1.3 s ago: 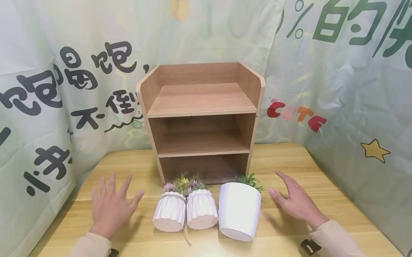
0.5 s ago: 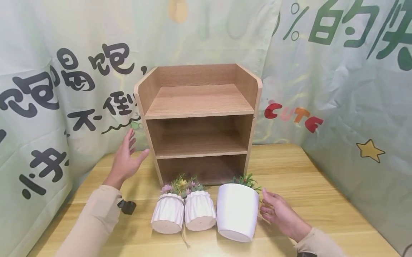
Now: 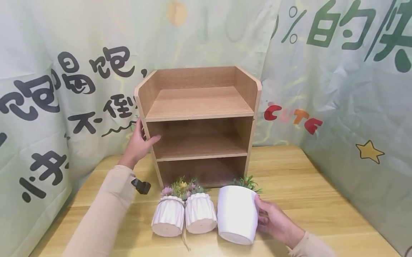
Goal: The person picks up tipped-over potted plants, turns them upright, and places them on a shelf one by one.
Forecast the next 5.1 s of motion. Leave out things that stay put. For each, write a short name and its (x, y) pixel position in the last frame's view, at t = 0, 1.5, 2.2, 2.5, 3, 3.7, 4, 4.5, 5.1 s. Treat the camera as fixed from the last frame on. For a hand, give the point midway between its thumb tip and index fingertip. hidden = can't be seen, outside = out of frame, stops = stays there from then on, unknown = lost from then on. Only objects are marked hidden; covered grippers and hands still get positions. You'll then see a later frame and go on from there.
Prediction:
large white pot with red flowers: (238, 213) (240, 211) (243, 212) (244, 209) (245, 206) (247, 201) (247, 199) (249, 193) (250, 187)
right hand: (256, 202) (253, 205) (259, 203) (260, 201) (264, 198) (266, 193) (266, 191) (268, 186) (270, 179)

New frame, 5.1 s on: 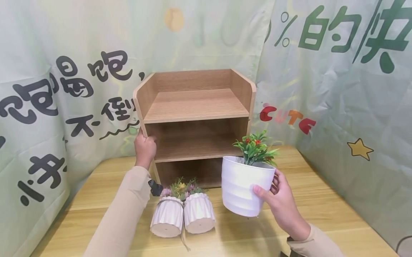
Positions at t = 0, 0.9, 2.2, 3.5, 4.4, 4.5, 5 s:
large white pot with red flowers: (247, 185) (248, 177) (253, 156) (251, 139) (249, 122) (248, 121) (246, 113)
right hand: (266, 177) (267, 170) (275, 149) (273, 131) (270, 116) (270, 113) (266, 105)

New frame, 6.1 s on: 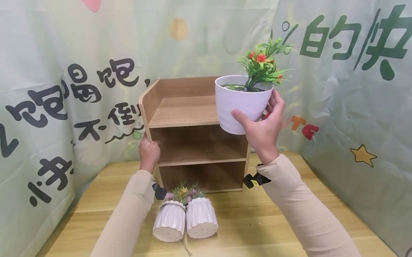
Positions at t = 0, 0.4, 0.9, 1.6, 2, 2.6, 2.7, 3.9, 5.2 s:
large white pot with red flowers: (242, 104) (240, 100) (235, 99) (233, 97) (231, 96) (229, 95) stops
right hand: (257, 98) (254, 95) (247, 94) (242, 93) (239, 92) (232, 90) (232, 90) (229, 91) (234, 109)

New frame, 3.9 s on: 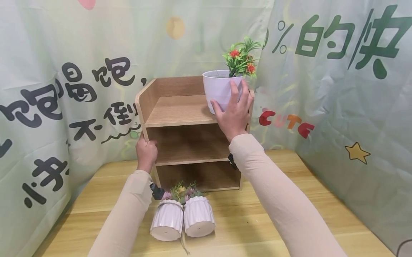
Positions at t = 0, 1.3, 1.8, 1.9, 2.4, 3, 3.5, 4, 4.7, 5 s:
right hand: (225, 90) (231, 108) (233, 124) (232, 127) (227, 149) (221, 171) (213, 191) (202, 209) (199, 213) (202, 211)

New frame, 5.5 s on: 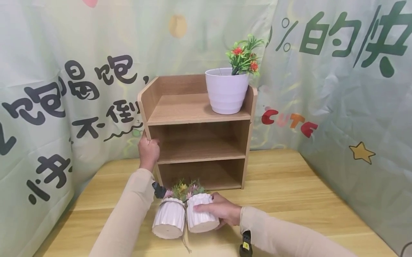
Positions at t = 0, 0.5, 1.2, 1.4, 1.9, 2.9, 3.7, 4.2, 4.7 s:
small ribbed white pot with pink flowers: (202, 212) (202, 206) (203, 195) (203, 192) (204, 186) (205, 174) (203, 159) (200, 152) (198, 144)
right hand: (201, 209) (202, 203) (206, 190) (208, 186) (207, 180) (208, 166) (207, 151) (205, 144) (204, 135)

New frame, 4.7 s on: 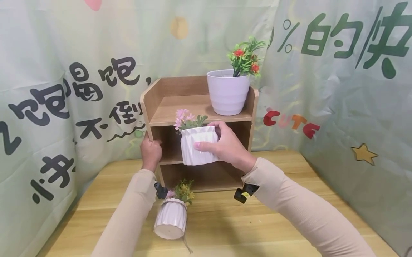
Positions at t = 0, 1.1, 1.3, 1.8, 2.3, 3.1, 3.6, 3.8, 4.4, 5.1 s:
small ribbed white pot with pink flowers: (200, 145) (195, 121) (193, 119) (193, 109) (193, 105) (192, 105) (190, 103) stops
right hand: (205, 136) (202, 111) (200, 110) (200, 99) (199, 97) (198, 97) (198, 96) (193, 98) stops

